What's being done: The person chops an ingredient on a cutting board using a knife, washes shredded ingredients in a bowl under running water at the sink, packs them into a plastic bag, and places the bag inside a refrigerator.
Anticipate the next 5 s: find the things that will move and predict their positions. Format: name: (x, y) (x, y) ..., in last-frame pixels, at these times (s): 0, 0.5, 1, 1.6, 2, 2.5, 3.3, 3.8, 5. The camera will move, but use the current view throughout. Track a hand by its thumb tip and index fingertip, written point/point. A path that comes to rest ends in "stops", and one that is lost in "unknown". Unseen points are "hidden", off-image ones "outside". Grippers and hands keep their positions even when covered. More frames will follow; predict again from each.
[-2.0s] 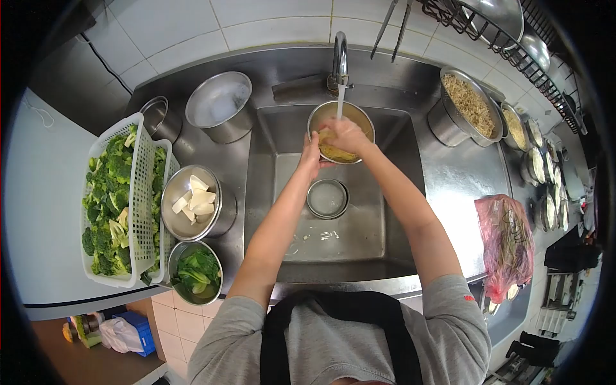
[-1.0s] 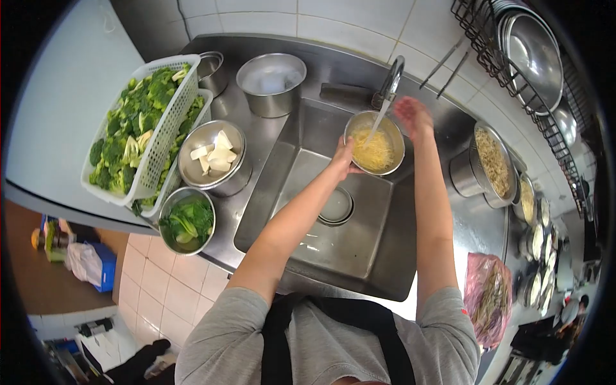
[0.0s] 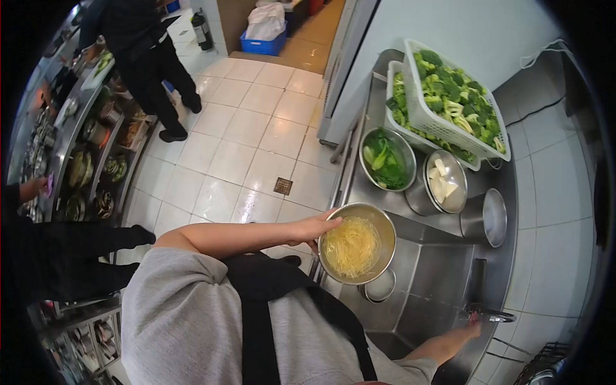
small steel bowl: (357, 244) (313, 197) (267, 164) (270, 139) (289, 106) (300, 50) (319, 39) (299, 54) (146, 182)
shredded yellow ginger: (350, 246) (306, 201) (261, 167) (263, 142) (283, 110) (295, 52) (315, 39) (298, 54) (149, 181)
left hand: (343, 217)/(344, 211) (293, 171)/(301, 169) (255, 139)/(268, 143) (227, 108)/(238, 104) (194, 75)/(196, 77) (222, 29)/(224, 32) outside (317, 16)/(317, 15) (242, 197)/(250, 209)
right hand: (482, 313)/(478, 312) (395, 322)/(406, 320) (338, 291)/(350, 292) (257, 154)/(266, 152) (278, 118)/(283, 118) (295, 56)/(300, 60) (310, 39)/(315, 45) (286, 52)/(292, 60) (150, 165)/(153, 173)

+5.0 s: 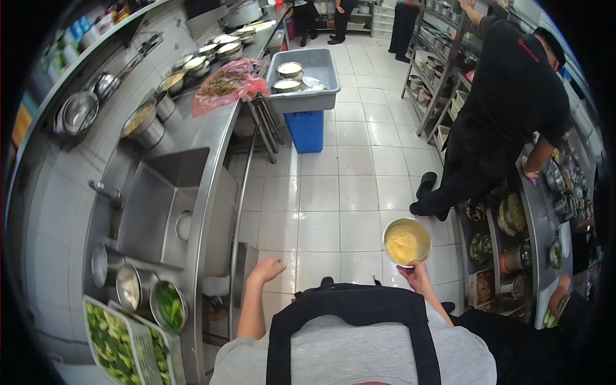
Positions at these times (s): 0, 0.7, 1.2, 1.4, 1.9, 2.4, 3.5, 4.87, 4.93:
small steel bowl: (406, 243) (392, 119) (376, 63) (385, 54) (373, 35) (343, 24) (286, 13) hidden hidden
shredded yellow ginger: (403, 245) (390, 121) (375, 65) (383, 56) (372, 36) (343, 24) (288, 14) hidden hidden
left hand: (286, 264)/(280, 257) (338, 121)/(334, 120) (358, 59)/(357, 60) (371, 52)/(370, 54) (364, 34)/(361, 37) (339, 23)/(335, 26) (290, 14)/(285, 16) (299, 17)/(300, 19) (299, 22)/(298, 24)
right hand: (409, 261)/(405, 256) (399, 128)/(396, 129) (385, 66)/(384, 69) (393, 58)/(394, 60) (381, 36)/(379, 38) (349, 22)/(348, 25) (306, 12)/(304, 14) (322, 19)/(324, 20) (326, 19)/(327, 20)

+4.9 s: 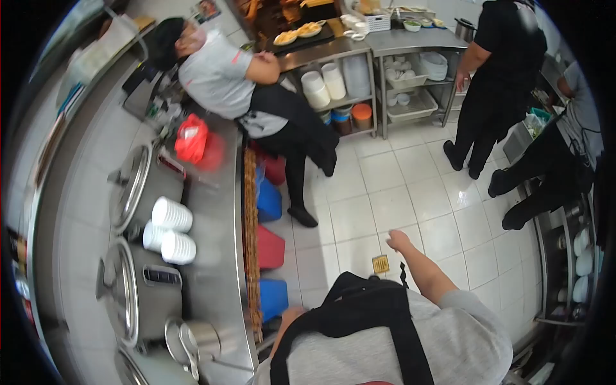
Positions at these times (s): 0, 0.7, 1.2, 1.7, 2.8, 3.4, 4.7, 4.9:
clear plastic bag: hidden hidden hidden (215, 37) outside (337, 4) (397, 322) (384, 359)
left hand: (300, 296)/(299, 293) (353, 103)/(354, 98) (279, 23)/(266, 20) (224, 27)/(214, 28) outside (318, 4)/(320, 5) (419, 331)/(414, 338) (402, 371)/outside
right hand: (387, 240)/(391, 235) (416, 162)/(419, 164) (421, 111)/(424, 110) (395, 93)/(399, 92) (372, 84)/(374, 84) (335, 57)/(330, 72) (372, 336)/(361, 345) (371, 371)/outside

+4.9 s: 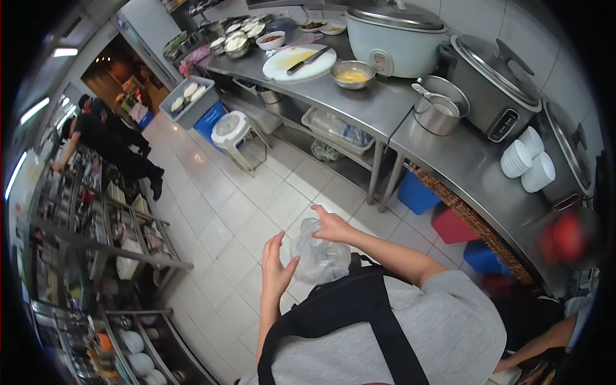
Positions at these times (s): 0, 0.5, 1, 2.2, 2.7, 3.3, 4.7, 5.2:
small steel bowl: (352, 75) (352, 75) (352, 75) (352, 75) (349, 81) (350, 96) (376, 90) (380, 93)
shredded yellow ginger: (352, 77) (352, 77) (352, 77) (352, 77) (346, 83) (346, 98) (373, 92) (381, 96)
clear plastic bag: (319, 254) (333, 144) (339, 98) (328, 28) (333, 37) (378, 66) (356, 76) (363, 99)
left hand: (295, 257)/(281, 229) (308, 151)/(316, 141) (306, 95)/(318, 94) (306, 23)/(314, 14) (309, 41)/(313, 30) (366, 61)/(376, 48) (370, 59)/(378, 59) (388, 75)/(391, 78)
right hand: (315, 232)/(313, 203) (355, 125)/(356, 117) (369, 100)/(369, 95) (359, 93)/(371, 100) (353, 91)/(364, 93) (348, 112)/(367, 115) (366, 97)/(380, 112) (374, 100)/(394, 106)

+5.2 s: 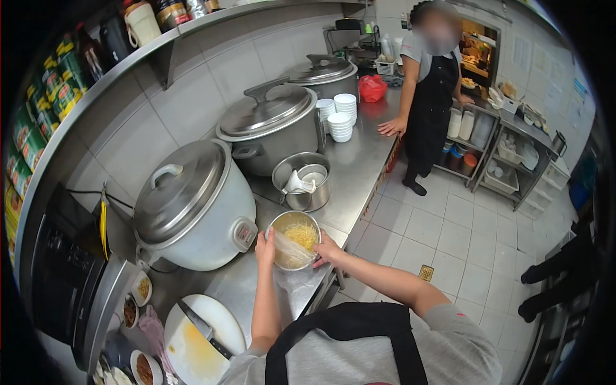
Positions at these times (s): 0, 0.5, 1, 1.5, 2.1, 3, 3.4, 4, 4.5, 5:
small steel bowl: (294, 240) (278, 236) (258, 221) (288, 223) (271, 227) (271, 227) (256, 221) (261, 224) (271, 208) (284, 228)
shredded yellow ginger: (297, 240) (288, 258) (282, 266) (289, 264) (280, 271) (280, 272) (279, 262) (279, 268) (282, 259) (290, 290)
clear plastic bag: (293, 264) (287, 258) (276, 257) (284, 268) (287, 264) (281, 270) (276, 261) (279, 262) (275, 258) (264, 277)
left hand: (270, 227)/(264, 228) (246, 235)/(247, 227) (237, 250)/(232, 237) (252, 270)/(245, 253) (250, 237)/(250, 238) (249, 239)/(252, 237) (235, 235)/(238, 238) (232, 233)/(237, 235) (244, 248)/(229, 236) (225, 268)/(209, 256)
right hand: (313, 244)/(315, 226) (296, 228)/(282, 209) (287, 207)/(271, 192) (315, 226)/(311, 225) (291, 208)/(283, 193) (277, 252)/(273, 240) (294, 271)/(294, 268) (291, 239)/(292, 229) (297, 214)/(295, 220) (296, 226)/(298, 240)

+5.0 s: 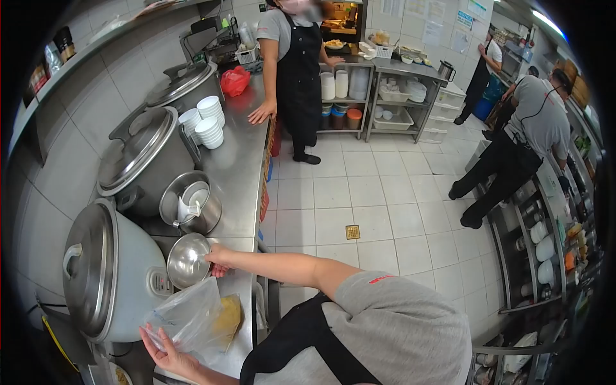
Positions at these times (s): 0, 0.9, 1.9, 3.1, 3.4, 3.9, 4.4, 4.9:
shredded yellow ginger: (225, 320) (225, 323) (388, 276) (426, 213) (425, 197) (474, 229) (417, 205) (378, 191)
clear plastic bag: (195, 321) (193, 329) (359, 247) (431, 193) (442, 187) (478, 213) (378, 160) (382, 178)
left hand: (159, 329)/(140, 325) (158, 349)/(122, 328) (362, 250)/(367, 258) (434, 193)/(432, 201) (442, 188)/(438, 185) (491, 199)/(492, 191) (375, 154)/(373, 154) (388, 172)/(378, 169)
right hand: (201, 254)/(210, 265) (184, 326)/(174, 314) (373, 267)/(356, 241) (442, 180)/(436, 174) (449, 177)/(450, 176) (480, 156)/(486, 157) (384, 167)/(383, 169) (388, 161)/(385, 167)

